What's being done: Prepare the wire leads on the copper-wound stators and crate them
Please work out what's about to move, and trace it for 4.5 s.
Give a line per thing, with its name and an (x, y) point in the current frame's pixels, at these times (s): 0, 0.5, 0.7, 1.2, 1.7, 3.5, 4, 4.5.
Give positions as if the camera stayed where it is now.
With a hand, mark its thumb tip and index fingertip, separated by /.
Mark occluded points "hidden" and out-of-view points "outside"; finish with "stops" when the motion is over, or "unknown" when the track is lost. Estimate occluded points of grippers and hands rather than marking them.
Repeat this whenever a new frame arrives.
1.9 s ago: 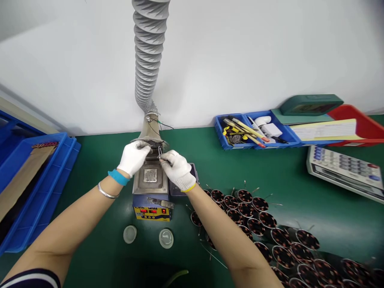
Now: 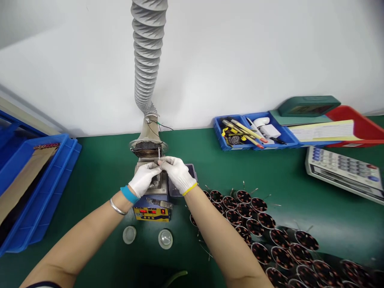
green-handled cutting pliers: (174, 278) (174, 278) (174, 278) (174, 278) (174, 278) (174, 278) (174, 278) outside
white cable tie: (160, 154) (166, 156) (165, 155) (165, 152) (163, 145) hidden (165, 147) (165, 147)
left hand: (166, 166)/(158, 172) (162, 156)/(169, 150) (163, 154)/(169, 155) (160, 150)/(162, 146) (162, 147)/(159, 148) (164, 142)/(162, 141) (120, 136)/(120, 131) (111, 141)/(112, 135)
right hand: (159, 162)/(157, 163) (168, 158)/(171, 165) (168, 158)/(172, 163) (171, 158)/(170, 162) (172, 141)/(176, 143) (183, 272)/(178, 255) outside/(169, 272) outside/(186, 284)

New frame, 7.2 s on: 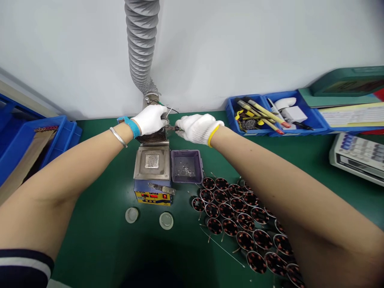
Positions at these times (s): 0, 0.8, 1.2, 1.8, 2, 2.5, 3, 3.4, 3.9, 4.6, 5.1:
green-handled cutting pliers: (175, 129) (175, 128) (184, 182) (198, 273) (202, 268) (206, 280) stops
fume extractor hood with fan and grey hose: (152, 126) (152, 127) (152, 126) (148, 128) (148, 128) (148, 128) (153, 128) (154, 123) (157, 117) stops
white cable tie: (168, 113) (168, 112) (166, 109) (116, 252) (143, 252) (192, 272) stops
white cable tie: (223, 249) (223, 249) (223, 249) (223, 249) (220, 248) (211, 246) (202, 244) (185, 177) (173, 153) (170, 140) (167, 132)
left hand: (166, 121)/(164, 122) (165, 121)/(163, 122) (165, 117)/(163, 118) (117, 254)/(115, 262) (136, 267)/(135, 266) (140, 246)/(138, 234) (147, 128)/(146, 122) (144, 116)/(145, 112) (151, 105)/(146, 96) (149, 108)/(146, 100) (147, 108)/(143, 100)

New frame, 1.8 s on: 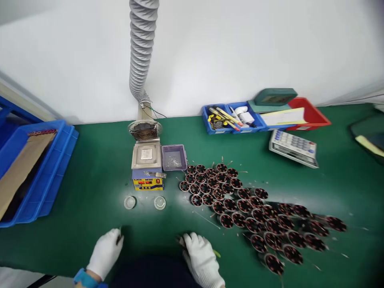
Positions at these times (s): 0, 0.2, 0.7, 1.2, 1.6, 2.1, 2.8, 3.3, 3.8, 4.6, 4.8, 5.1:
fume extractor hood with fan and grey hose: (145, 126) (145, 126) (145, 126) (149, 126) (149, 123) (151, 118) (151, 119) (150, 119) (150, 120) (152, 120) stops
white cable tie: (120, 230) (143, 230) (183, 240) stops
white cable tie: (206, 219) (204, 218) (197, 216) (190, 214) (175, 163) (166, 146) (162, 136) (160, 131) (160, 133) (163, 134) stops
left hand: (121, 231)/(119, 238) (137, 242)/(136, 243) (142, 216)/(140, 210) (145, 125)/(144, 121) (142, 116)/(143, 114) (148, 108)/(144, 102) (147, 110)/(144, 105) (145, 111)/(141, 105) (147, 111)/(143, 107) (145, 112)/(143, 107) (145, 112)/(144, 107) (167, 132)/(169, 129)
right hand: (188, 247)/(184, 235) (188, 246)/(190, 231) (209, 222)/(206, 221) (191, 215)/(187, 215) (175, 165)/(175, 170) (165, 144)/(168, 150) (163, 137)/(163, 141) (157, 135)/(157, 131) (157, 137)/(159, 135) (163, 137)/(165, 135) (164, 139)/(165, 138) (166, 140)/(167, 139)

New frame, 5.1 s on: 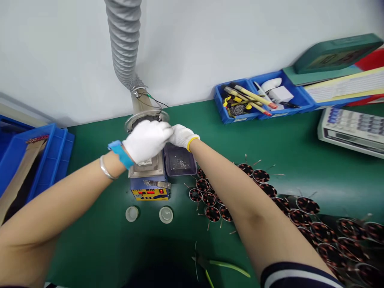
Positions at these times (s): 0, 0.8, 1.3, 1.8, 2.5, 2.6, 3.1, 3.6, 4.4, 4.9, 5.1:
left hand: (162, 134)/(166, 129) (164, 137)/(163, 139) (164, 136)/(166, 135) (166, 136)/(166, 136) (163, 135)/(161, 136) (163, 135)/(161, 136) (167, 135)/(166, 137) (164, 136)/(165, 137) (170, 138)/(165, 138) stops
right hand: (166, 139)/(167, 138) (170, 139)/(170, 141) (174, 139)/(171, 138) (176, 133)/(170, 130) (165, 129)/(163, 130) (166, 129)/(164, 130) (169, 132)/(167, 129) (168, 133)/(166, 130) (164, 134)/(162, 132) stops

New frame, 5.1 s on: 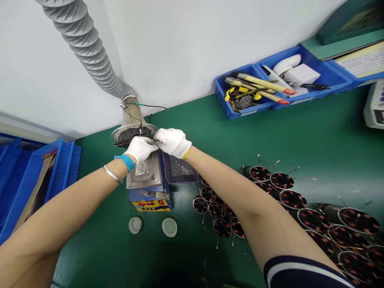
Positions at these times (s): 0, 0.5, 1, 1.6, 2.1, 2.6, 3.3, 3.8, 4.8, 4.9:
white cable tie: (157, 142) (157, 142) (157, 142) (157, 142) (156, 143) (155, 144) (158, 142) (168, 139) hidden hidden
left hand: (160, 147)/(157, 148) (163, 147)/(157, 147) (162, 146)/(157, 147) (164, 147)/(157, 148) (163, 146)/(157, 148) (156, 146)/(157, 147) (154, 145)/(153, 147) (163, 139)/(163, 141) (153, 138)/(155, 135) (152, 138)/(154, 135)
right hand: (157, 141)/(157, 139) (157, 141)/(156, 138) (157, 140)/(156, 139) (157, 140)/(156, 140) (157, 142)/(157, 141) (157, 147)/(153, 140) (164, 145)/(163, 141) (170, 144)/(168, 141) (157, 144)/(155, 139) (156, 143)/(155, 139)

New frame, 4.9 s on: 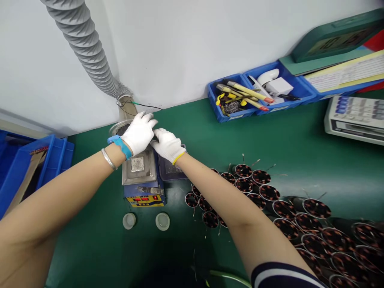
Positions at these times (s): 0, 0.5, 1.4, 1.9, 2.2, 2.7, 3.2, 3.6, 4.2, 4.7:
green-handled cutting pliers: (215, 277) (215, 277) (215, 277) (215, 277) (215, 277) (215, 277) (215, 277) (215, 277) (215, 277) (214, 266)
white cable tie: hidden hidden hidden (160, 133) (161, 136) (160, 137) (158, 138) (157, 139) (155, 150) (155, 150)
left hand: (149, 135)/(151, 133) (150, 137)/(151, 135) (152, 131)/(151, 129) (150, 138)/(150, 139) (154, 137)/(153, 138) (155, 137)/(154, 138) (159, 142)/(156, 139) (154, 141)/(153, 142) (110, 271)/(117, 266) outside
right hand: (152, 140)/(151, 137) (152, 137)/(153, 136) (153, 141)/(157, 145) (161, 137)/(158, 136) (162, 139)/(161, 140) (162, 140)/(162, 142) (162, 142)/(161, 143) (163, 141)/(161, 137) outside/(219, 273) outside

